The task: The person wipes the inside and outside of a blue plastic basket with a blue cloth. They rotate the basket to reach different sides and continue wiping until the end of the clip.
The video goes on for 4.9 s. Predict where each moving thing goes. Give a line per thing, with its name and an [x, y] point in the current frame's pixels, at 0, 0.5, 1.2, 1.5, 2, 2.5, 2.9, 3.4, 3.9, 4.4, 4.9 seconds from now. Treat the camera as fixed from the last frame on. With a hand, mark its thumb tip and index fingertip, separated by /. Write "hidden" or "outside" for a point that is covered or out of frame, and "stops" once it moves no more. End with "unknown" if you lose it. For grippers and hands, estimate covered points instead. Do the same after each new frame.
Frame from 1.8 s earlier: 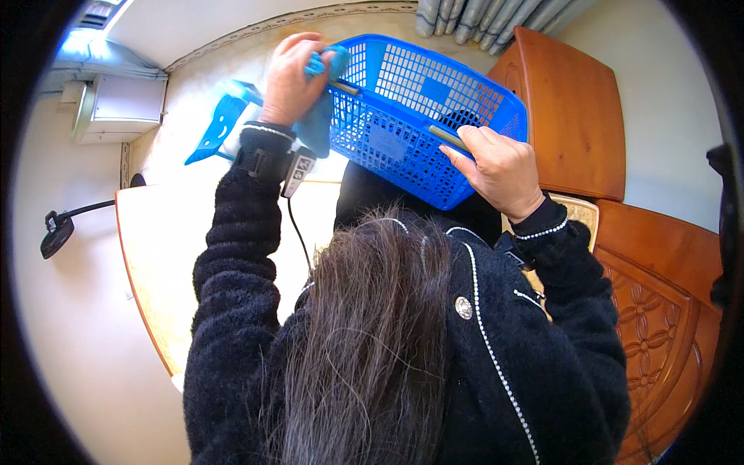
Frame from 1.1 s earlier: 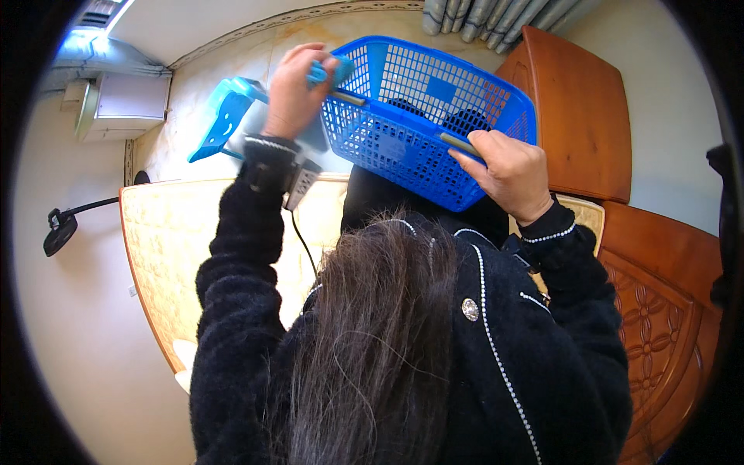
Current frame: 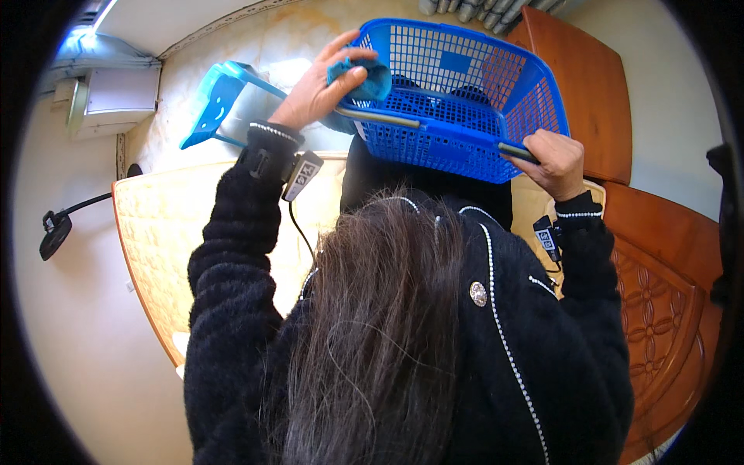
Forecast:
blue plastic basket: [458, 100] [451, 100] [434, 103] [437, 105] [433, 119] [456, 107] [447, 113] [456, 108] [457, 107] [458, 98] [469, 103]
blue cloth: [360, 81] [354, 97] [265, 76] [372, 112] [359, 117] [389, 119] [308, 74] [390, 116] [401, 151] [405, 160] [405, 96]
left hand: [361, 75]/[370, 58] [357, 94]/[354, 67] [271, 72]/[265, 29] [366, 121]/[384, 80] [344, 128]/[358, 92] [370, 128]/[388, 90] [294, 62]/[300, 52] [377, 127]/[382, 99] [384, 149]/[397, 126] [378, 170]/[402, 139] [389, 99]/[386, 86]
right hand: [503, 155]/[531, 155] [503, 151]/[532, 152] [496, 144]/[525, 143] [493, 144]/[517, 140] [499, 138]/[514, 124] [423, 135]/[449, 114] [430, 154]/[464, 131] [435, 153]/[472, 139] [449, 162]/[488, 146] [462, 165]/[497, 148] [515, 156]/[519, 129]

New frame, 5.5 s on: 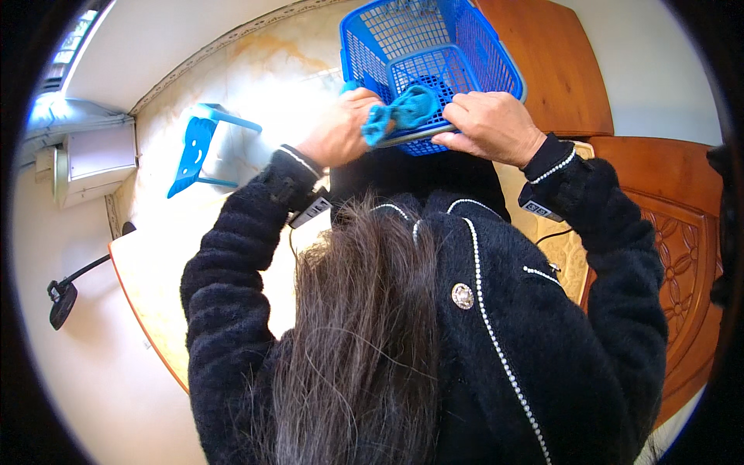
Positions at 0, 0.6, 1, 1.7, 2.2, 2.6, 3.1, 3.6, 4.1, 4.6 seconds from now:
blue plastic basket: [430, 67] [434, 78] [440, 76] [426, 77] [419, 76] [413, 77] [418, 87] [419, 85] [417, 86] [423, 88]
blue cloth: [398, 113] [404, 116] [385, 75] [379, 90] [361, 90] [421, 127] [401, 133] [340, 110] [319, 105] [330, 114]
left hand: [384, 127]/[381, 120] [389, 127]/[392, 114] [371, 90]/[374, 78] [368, 102]/[362, 100] [329, 103]/[353, 80] [382, 137]/[408, 114] [371, 140]/[380, 122] [321, 129]/[328, 112] [306, 123]/[307, 104] [314, 140]/[319, 116]
right hand: [437, 141]/[457, 122] [457, 137]/[487, 120] [461, 138]/[495, 123] [481, 156]/[479, 101] [452, 162]/[466, 146] [457, 154]/[468, 147] [461, 162]/[468, 162] [465, 160]/[473, 162] [476, 155]/[482, 149] [493, 146]/[497, 136]

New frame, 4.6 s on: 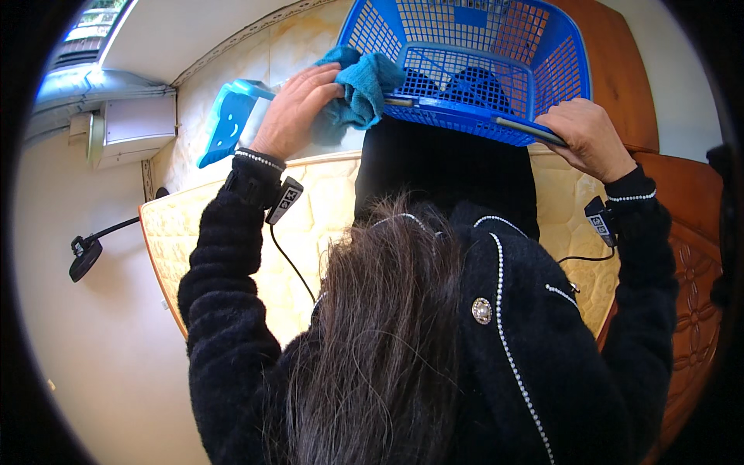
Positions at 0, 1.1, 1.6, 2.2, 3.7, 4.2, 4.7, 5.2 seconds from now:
blue plastic basket: [465, 67] [489, 47] [485, 46] [485, 50] [474, 51] [476, 48] [465, 43] [458, 37]
blue cloth: [360, 87] [417, 95] [373, 16] [371, 31] [369, 48] [403, 85] [393, 67] [418, 121]
left hand: [342, 114]/[348, 87] [412, 106]/[419, 83] [356, 22]/[370, 3] [357, 34]/[367, 19] [357, 51]/[358, 41] [391, 99]/[387, 79] [372, 79]/[375, 59] [409, 141]/[427, 112]
right hand: [539, 138]/[544, 128] [437, 109]/[456, 99] [436, 122]/[456, 108] [446, 138]/[465, 124] [515, 118]/[519, 116] [428, 154]/[418, 114] [471, 140]/[465, 131] [478, 133]/[474, 122]

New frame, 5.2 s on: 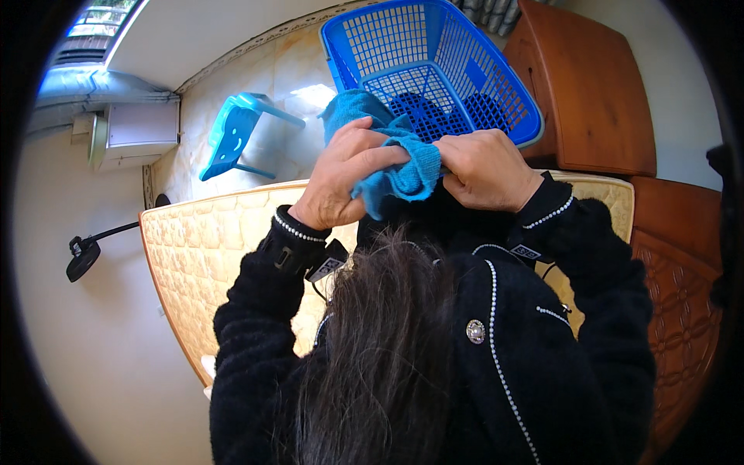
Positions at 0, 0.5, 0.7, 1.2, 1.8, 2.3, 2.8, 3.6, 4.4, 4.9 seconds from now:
blue plastic basket: [430, 81] [426, 94] [420, 97] [417, 102] [418, 109] [417, 103] [414, 96] [428, 78] [422, 65] [421, 85]
blue cloth: [389, 160] [354, 87] [394, 168] [353, 103] [325, 69] [323, 77] [310, 59] [443, 94] [463, 114] [394, 11]
left hand: [382, 177]/[396, 153] [355, 95]/[354, 82] [388, 167]/[392, 155] [354, 109]/[359, 97] [322, 72]/[323, 64] [319, 78]/[321, 70] [290, 48]/[297, 48] [453, 102]/[466, 59] [462, 145]/[493, 111] [391, 36]/[406, 12]
right hand: [445, 168]/[441, 159] [455, 167]/[456, 163] [456, 174]/[459, 170] [462, 176]/[464, 172] [466, 191]/[466, 188] unknown

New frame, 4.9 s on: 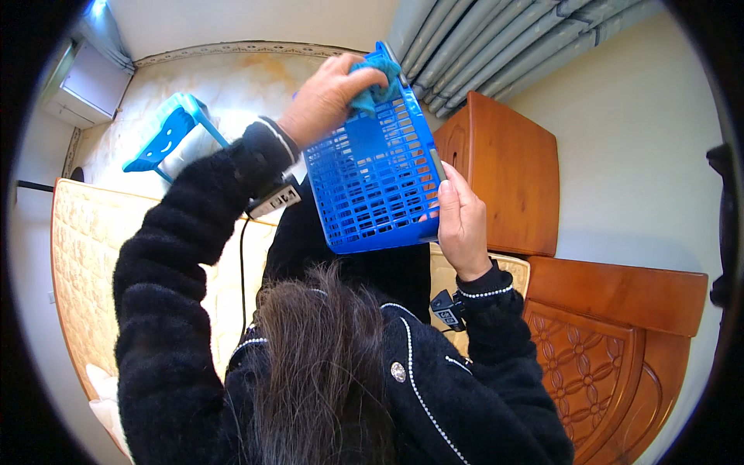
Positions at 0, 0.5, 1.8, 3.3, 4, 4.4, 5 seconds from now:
blue cloth: [377, 81] [381, 71] [350, 84] [378, 127] [341, 69] [365, 106] [415, 190]
left hand: [361, 102]/[386, 87] [365, 86]/[385, 75] [341, 98]/[366, 73] [360, 131]/[388, 102] [341, 99]/[358, 79] [353, 116]/[371, 99] [389, 208]/[426, 202]
right hand: [446, 183]/[434, 165] [455, 191]/[444, 168] [453, 171]/[443, 155] [448, 159]/[442, 150] [447, 166]/[440, 154] [445, 174]/[440, 158] [447, 175]/[441, 158]

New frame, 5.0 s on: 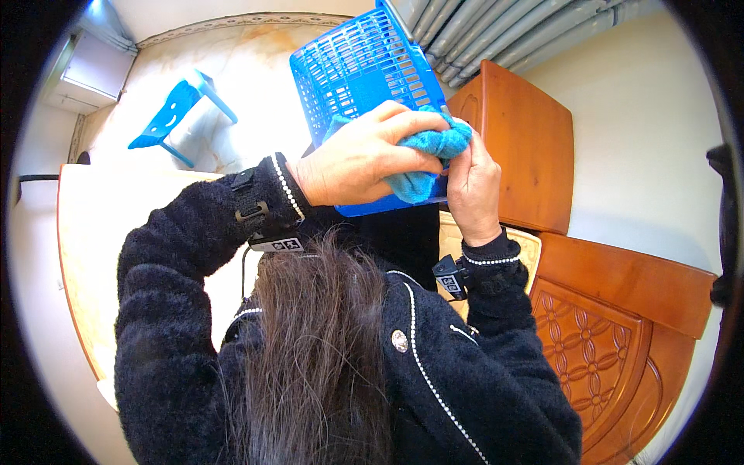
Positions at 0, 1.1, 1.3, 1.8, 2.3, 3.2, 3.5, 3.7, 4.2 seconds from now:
blue plastic basket: [372, 109] [385, 110] [381, 111] [391, 116] [400, 119] [415, 122] [401, 120] stops
blue cloth: [421, 151] [323, 35] [433, 123] [387, 76] [328, 71] [409, 141] [341, 131] [397, 139] [354, 131]
left hand: [393, 171]/[432, 164] [319, 38]/[339, 19] [402, 130]/[444, 118] [364, 92]/[397, 73] [324, 82]/[340, 63] [401, 159]/[423, 153] [339, 151]/[349, 141] [399, 159]/[419, 143] [356, 154]/[369, 134]
right hand: [456, 137]/[450, 119] [458, 125]/[453, 114] [456, 125]/[453, 117] [448, 116]/[448, 108] [445, 113]/[441, 108] [462, 100]/[448, 102] [433, 96]/[431, 100] [438, 96]/[434, 96] [416, 102]/[418, 93]

